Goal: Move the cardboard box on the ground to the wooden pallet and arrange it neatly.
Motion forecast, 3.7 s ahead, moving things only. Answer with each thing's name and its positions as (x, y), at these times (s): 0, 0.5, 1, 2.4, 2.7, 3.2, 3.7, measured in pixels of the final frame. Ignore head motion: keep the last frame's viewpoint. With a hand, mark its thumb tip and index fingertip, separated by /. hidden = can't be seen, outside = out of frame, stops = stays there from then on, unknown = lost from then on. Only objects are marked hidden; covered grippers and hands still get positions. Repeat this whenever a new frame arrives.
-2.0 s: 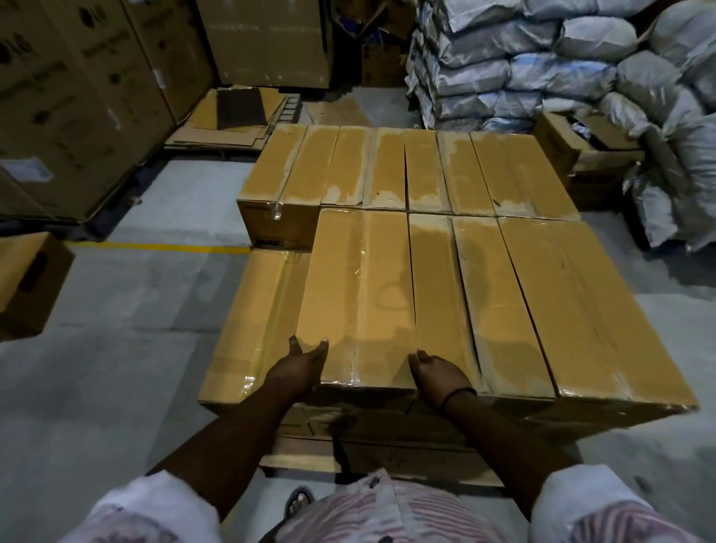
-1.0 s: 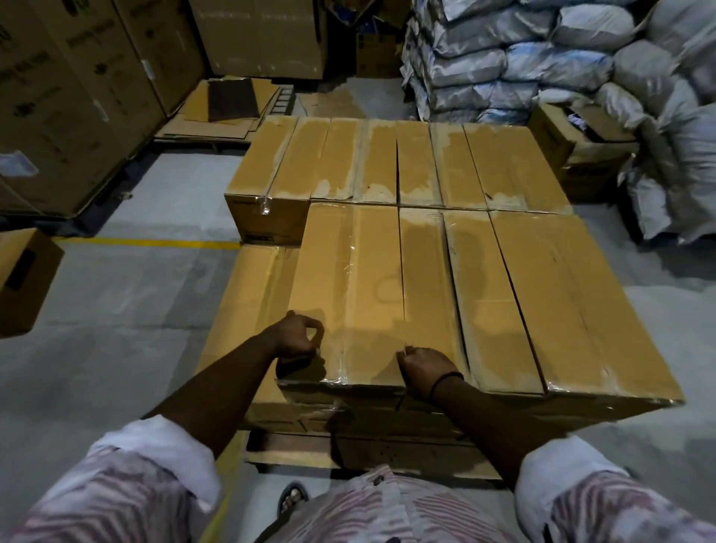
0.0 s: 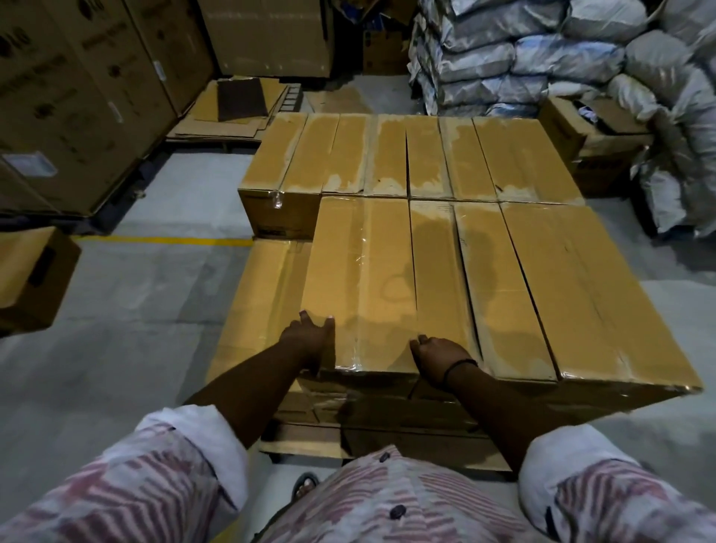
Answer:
left hand: (316, 372)/(332, 315) (312, 372)/(330, 319) (305, 368)/(329, 324) (305, 395)/(292, 366) (245, 394)/(232, 371) (9, 430)/(6, 420) outside
right hand: (429, 360)/(416, 338) (426, 356)/(416, 336) (432, 372)/(414, 335) (364, 377)/(358, 338) (290, 371)/(284, 335) (68, 391)/(81, 350) outside

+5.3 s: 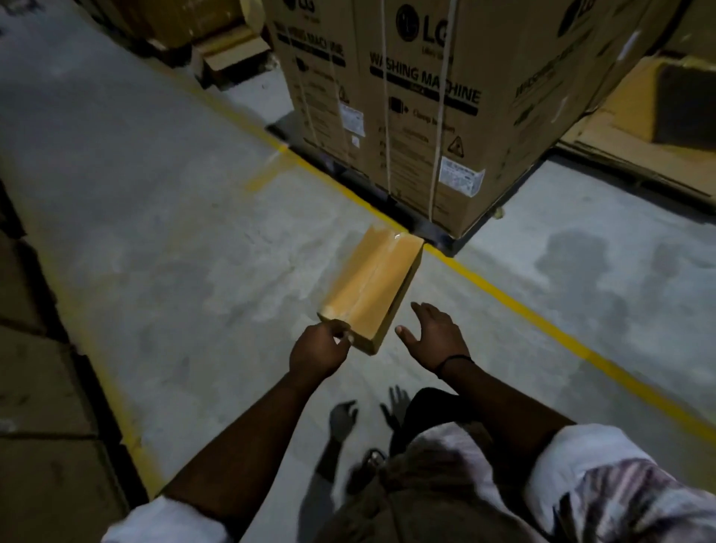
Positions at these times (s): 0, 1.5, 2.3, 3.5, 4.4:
long taped cardboard box: (371, 286) (379, 277) (425, 266) outside outside
left hand: (351, 337)/(350, 330) (364, 257)/(357, 241) (391, 230)/(418, 184) outside unknown
right hand: (399, 329)/(415, 305) (373, 254)/(399, 249) (417, 228)/(471, 236) outside unknown

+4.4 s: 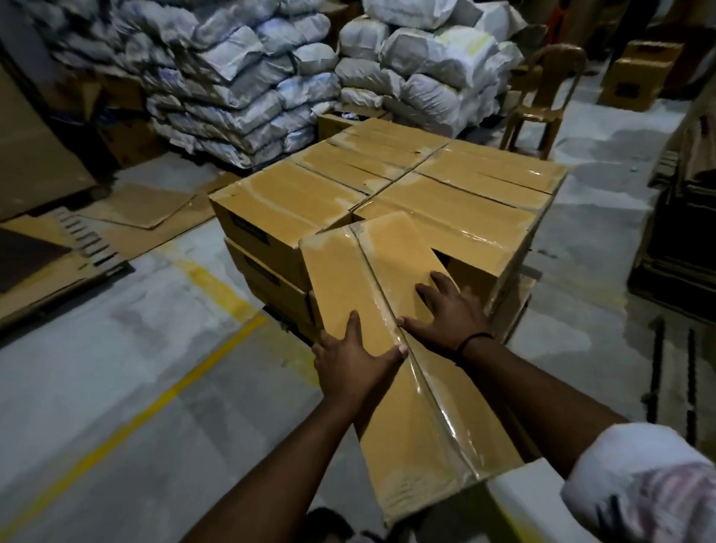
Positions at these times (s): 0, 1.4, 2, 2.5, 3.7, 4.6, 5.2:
long taped cardboard box: (405, 353) (403, 288) (408, 280) (409, 276) (400, 273) stops
left hand: (405, 343)/(350, 310) (407, 295)/(381, 276) (472, 321)/(428, 308) (469, 334)/(445, 319) (455, 331)/(430, 322) stops
right hand: (401, 318)/(419, 286) (424, 270)/(409, 248) (478, 280)/(454, 254) (499, 293)/(473, 265) (490, 268)/(475, 266) stops

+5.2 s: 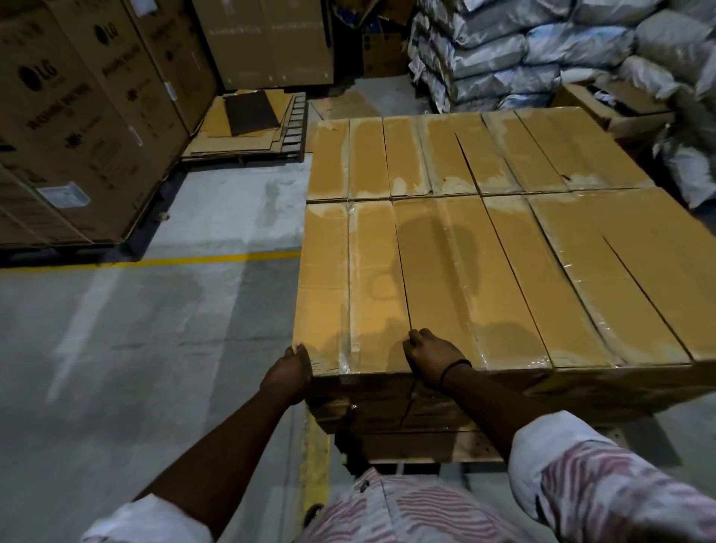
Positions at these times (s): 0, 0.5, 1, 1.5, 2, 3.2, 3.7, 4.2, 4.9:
left hand: (306, 371)/(296, 342) (406, 379)/(407, 344) (422, 377)/(419, 339) (421, 368)/(419, 331) (422, 369)/(420, 329) (275, 325)/(271, 318) (253, 272)/(254, 276) (283, 212)/(285, 220) (297, 160)/(302, 180)
right hand: (419, 356)/(410, 339) (451, 375)/(427, 342) (517, 365)/(489, 331) (553, 364)/(534, 324) (547, 351)/(532, 321) (279, 328)/(299, 293) (274, 275)/(299, 255) (299, 214)/(315, 202) (313, 169)/(322, 168)

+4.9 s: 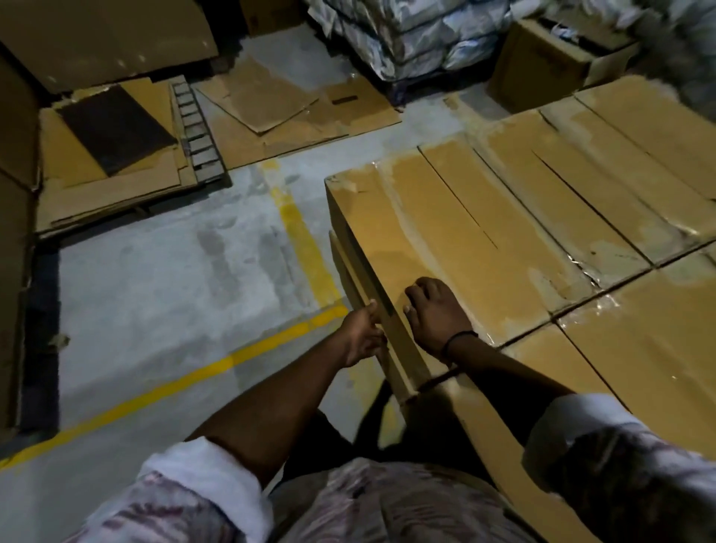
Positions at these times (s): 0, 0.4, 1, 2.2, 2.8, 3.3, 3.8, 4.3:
left hand: (373, 297)/(383, 320) (323, 207)/(330, 221) (335, 164)/(328, 180) (340, 151)/(353, 162) (325, 179)/(337, 195) (320, 178)/(334, 196) (322, 171)/(344, 189) (391, 135)/(419, 142)
right hand: (406, 304)/(410, 292) (351, 233)/(372, 217) (359, 153)/(385, 147) (330, 188)/(335, 208) (308, 247)/(307, 257) (336, 238)/(341, 248) (337, 227)/(348, 235) (397, 137)/(406, 158)

